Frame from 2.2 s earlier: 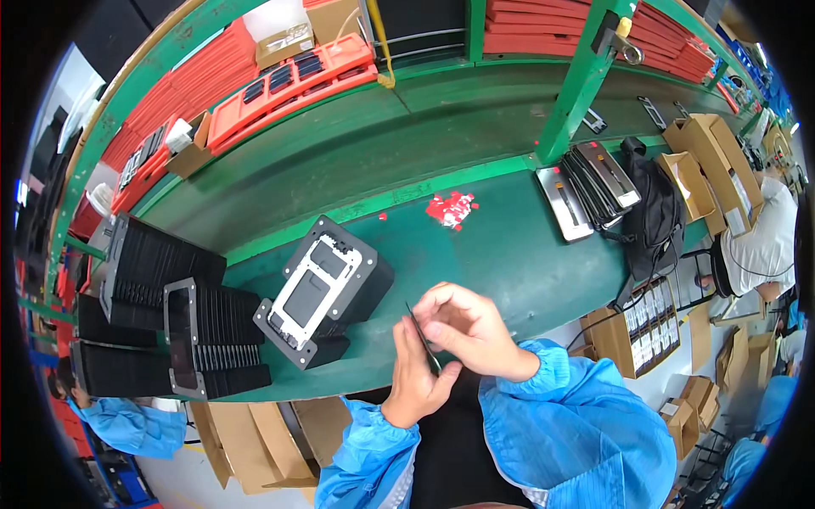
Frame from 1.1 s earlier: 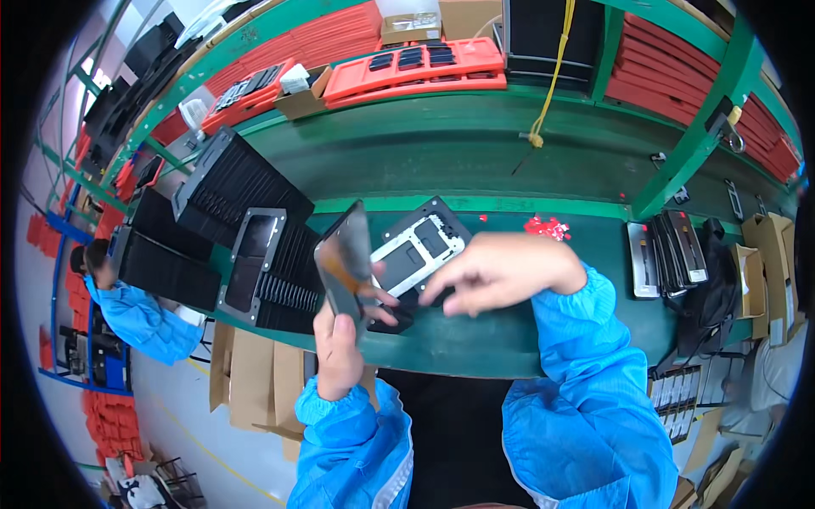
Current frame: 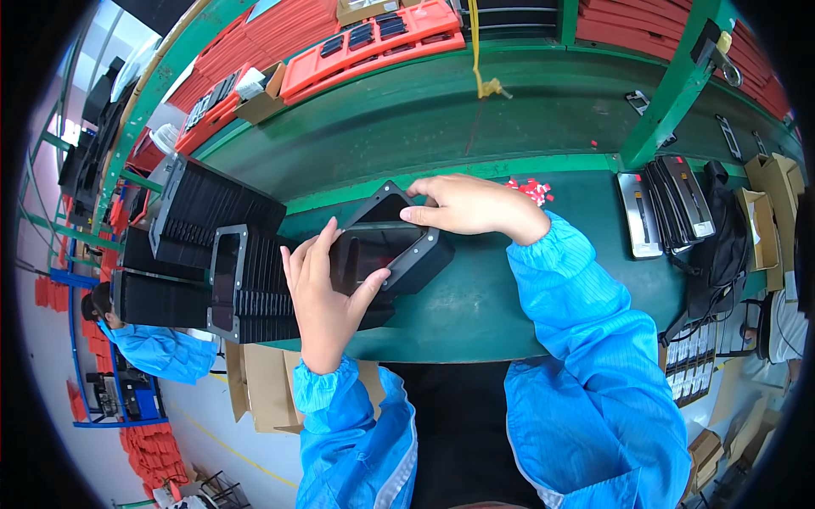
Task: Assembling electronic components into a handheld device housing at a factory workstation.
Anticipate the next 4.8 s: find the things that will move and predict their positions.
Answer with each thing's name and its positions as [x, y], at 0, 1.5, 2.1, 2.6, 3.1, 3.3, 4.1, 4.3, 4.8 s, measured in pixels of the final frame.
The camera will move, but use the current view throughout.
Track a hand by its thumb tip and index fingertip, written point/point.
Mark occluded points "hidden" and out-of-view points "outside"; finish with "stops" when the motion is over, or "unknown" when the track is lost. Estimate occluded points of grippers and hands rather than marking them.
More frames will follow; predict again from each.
phone screen panel: [373, 252] [368, 254] [368, 255] [368, 255] [328, 255] [226, 282] [222, 278] stops
black fixture tray: [382, 244] [382, 244] [378, 254] [377, 254] [339, 258] [231, 285] [226, 279] stops
thin pick tool on yellow cord: [480, 108] [417, 285] [398, 350] [396, 317] [402, 276] [443, 264] [457, 219] stops
left hand: [384, 273]/[335, 222] [339, 297]/[337, 265] [378, 321]/[342, 267] [376, 319]/[342, 266] [344, 313]/[305, 264] [271, 317]/[220, 293] [234, 312]/[221, 293] [231, 303]/[222, 290] [233, 300]/[222, 294]
right hand: [403, 214]/[412, 196] [395, 319]/[408, 305] [431, 394]/[431, 368] [425, 368]/[432, 341] [368, 316]/[414, 296] [399, 306]/[452, 282] [417, 264]/[475, 236] stops

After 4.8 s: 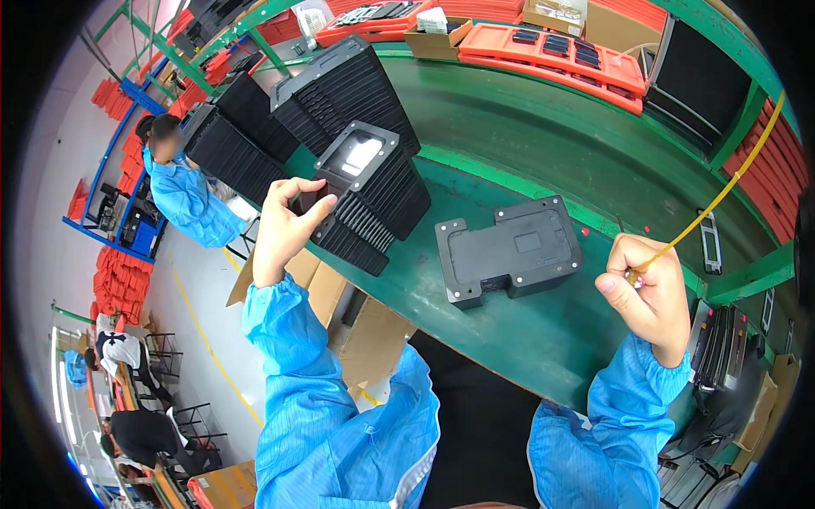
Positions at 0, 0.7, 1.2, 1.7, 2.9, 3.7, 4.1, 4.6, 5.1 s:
phone screen panel: [694, 340] [694, 340] [694, 340] [694, 340] [694, 340] [694, 340] [696, 331] [561, 373] [536, 339]
white phone mid-frame: [709, 242] [709, 242] [709, 242] [656, 204] [495, 250] [513, 246] stops
thin pick tool on yellow cord: [630, 267] [661, 263] [681, 155] stops
left hand: [331, 201]/[320, 188] [309, 200]/[313, 193] [464, 286]/[450, 225] [472, 310]/[457, 226] [472, 309]/[467, 238] [426, 336]/[431, 318] [516, 408]/[530, 384] [542, 403]/[559, 350] [512, 369]/[543, 341]
right hand: [593, 285]/[625, 286] [620, 279]/[646, 276] [645, 215]/[654, 202] [653, 200]/[656, 202] [525, 256]/[536, 252] [663, 363]/[682, 354] [678, 353]/[690, 341] [572, 382]/[575, 364] [631, 274]/[633, 279]

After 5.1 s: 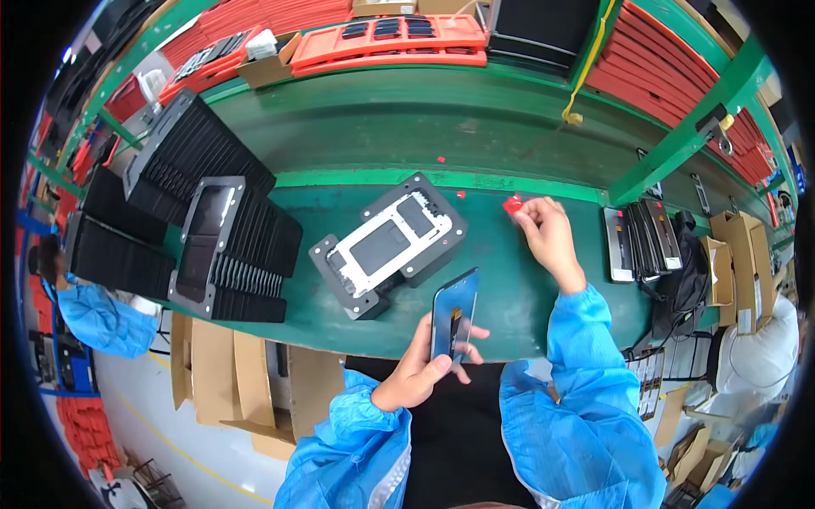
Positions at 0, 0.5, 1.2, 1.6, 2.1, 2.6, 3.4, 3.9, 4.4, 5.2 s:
phone screen panel: [453, 318] [369, 294] [393, 221] [384, 240] [383, 239] [384, 244] [384, 238] [196, 247] [201, 238] [201, 238]
black fixture tray: [387, 244] [387, 244] [387, 244] [387, 244] [387, 244] [387, 244] [385, 241] [197, 251] [204, 240] [204, 240]
white phone mid-frame: [649, 178] [649, 178] [649, 178] [649, 178] [649, 178] [649, 178] [649, 178] [649, 178] [649, 178] [558, 162]
thin pick tool on yellow cord: [564, 125] [564, 125] [564, 125] [564, 125] [564, 125] [564, 125] [400, 313] [544, 213] [508, 62] [508, 62]
left hand: [444, 357]/[463, 315] [336, 344]/[394, 292] [388, 255]/[358, 194] [382, 270]/[355, 204] [373, 276]/[338, 210] [349, 298]/[336, 249] [371, 308]/[347, 245] [223, 306]/[177, 273] [334, 328]/[279, 261] [381, 312]/[340, 243]
right hand: [522, 216]/[526, 219] [456, 343]/[429, 338] [436, 184]/[429, 175] [426, 216]/[421, 185] [429, 219]/[424, 186] [575, 153]/[564, 137] [400, 340]/[417, 325] [561, 209]/[525, 245] [534, 119]/[523, 127] [560, 147]/[563, 141]

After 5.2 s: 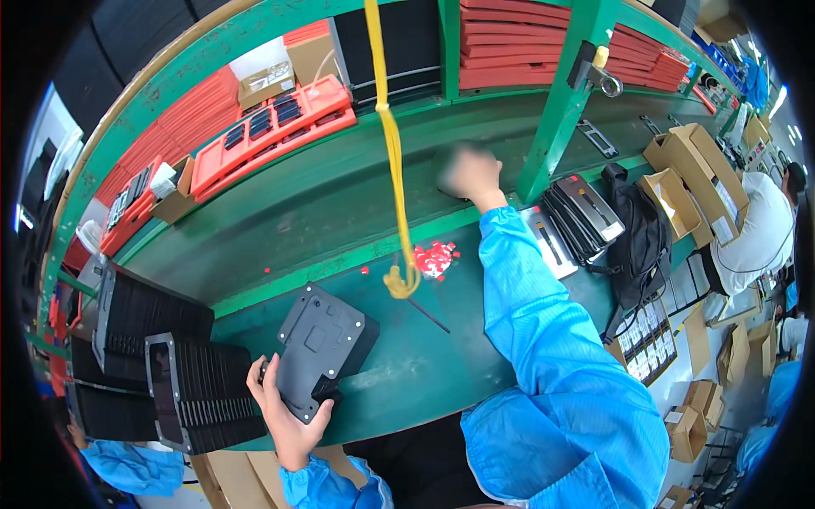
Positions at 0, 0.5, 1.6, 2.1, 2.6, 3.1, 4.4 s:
phone screen panel: [550, 242] [550, 242] [550, 242] [550, 242] [550, 242] [537, 235] [312, 395]
white phone mid-frame: [456, 186] [442, 187] [300, 352] [300, 363] [312, 348] stops
left hand: [332, 405]/[273, 358] [332, 405]/[278, 360] [338, 407]/[253, 368] [335, 407]/[300, 378] [304, 456]/[268, 414] [366, 450]/[372, 412] [286, 433]/[330, 369]
right hand: [458, 166]/[459, 158] [465, 176]/[460, 174] [329, 324]/[334, 316] [315, 346]/[326, 336] [401, 283]/[408, 282] [536, 269]/[537, 249] [359, 418]/[341, 413]

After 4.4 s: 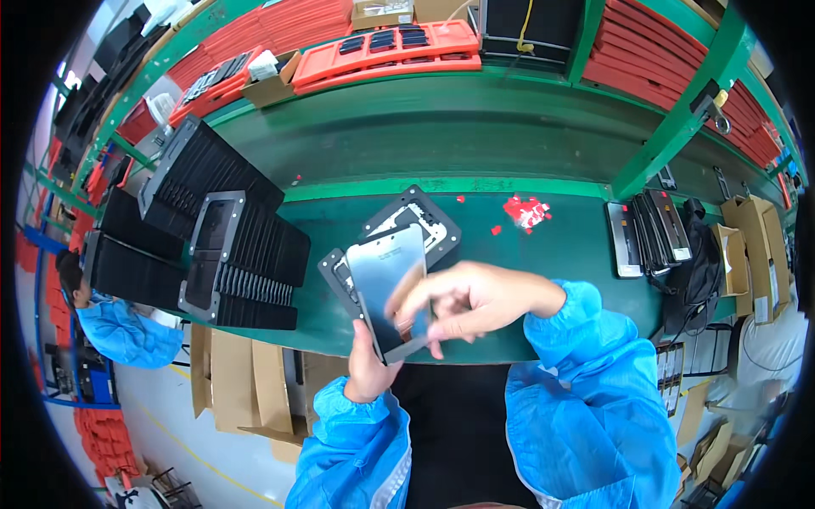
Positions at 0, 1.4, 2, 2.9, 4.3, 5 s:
phone screen panel: [390, 290] [392, 228] [390, 251] [393, 250] [387, 256] [363, 253]
black fixture tray: [392, 244] [392, 244] [392, 244] [392, 244] [392, 244] [366, 256]
thin pick tool on yellow cord: [522, 55] [522, 55] [522, 55] [522, 55] [458, 242] [466, 247]
left hand: [344, 322]/[407, 275] [389, 256]/[356, 211] [394, 274]/[362, 224] [352, 282]/[335, 249] [376, 316]/[355, 261] [361, 315]/[329, 258]
right hand: [433, 327]/[414, 317] [432, 190]/[416, 187] [428, 226]/[421, 199] [434, 224]/[419, 199] [461, 224]/[451, 259] [430, 272]/[448, 290]

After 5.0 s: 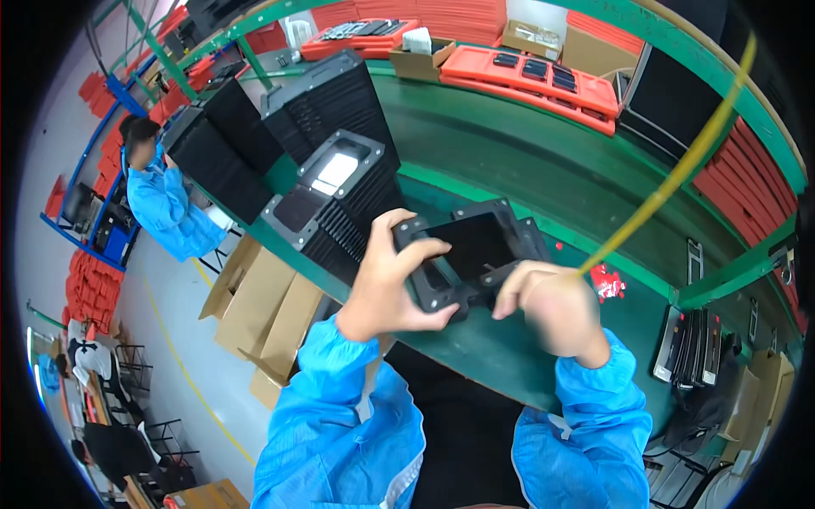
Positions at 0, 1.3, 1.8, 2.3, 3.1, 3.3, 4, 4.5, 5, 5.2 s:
phone screen panel: [469, 251] [315, 174] stops
phone screen panel: [667, 344] [667, 344] [667, 344] [667, 344] [667, 344] [669, 334] [533, 346] [510, 341] [484, 287] [482, 249]
black fixture tray: [469, 255] [318, 177] stops
white phone mid-frame: [694, 261] [622, 222] [611, 218] [484, 261] [525, 255] stops
thin pick tool on yellow cord: [560, 286] [642, 200] stops
left hand: [439, 304]/[439, 241] [452, 316]/[444, 238] [462, 316]/[434, 234] [471, 321]/[429, 239] [434, 313]/[401, 252] [428, 297]/[394, 244] [526, 404]/[539, 332] [504, 372]/[528, 334] [441, 290]/[494, 282] [447, 286]/[475, 250]
right hand: [544, 293]/[537, 316] [641, 215]/[649, 222] [618, 231]/[624, 234] [507, 267]/[517, 266] [659, 351]/[673, 338] [651, 361]/[663, 347] [539, 392]/[541, 377] [590, 322]/[586, 320] [508, 337]/[490, 327] [531, 305]/[514, 297]

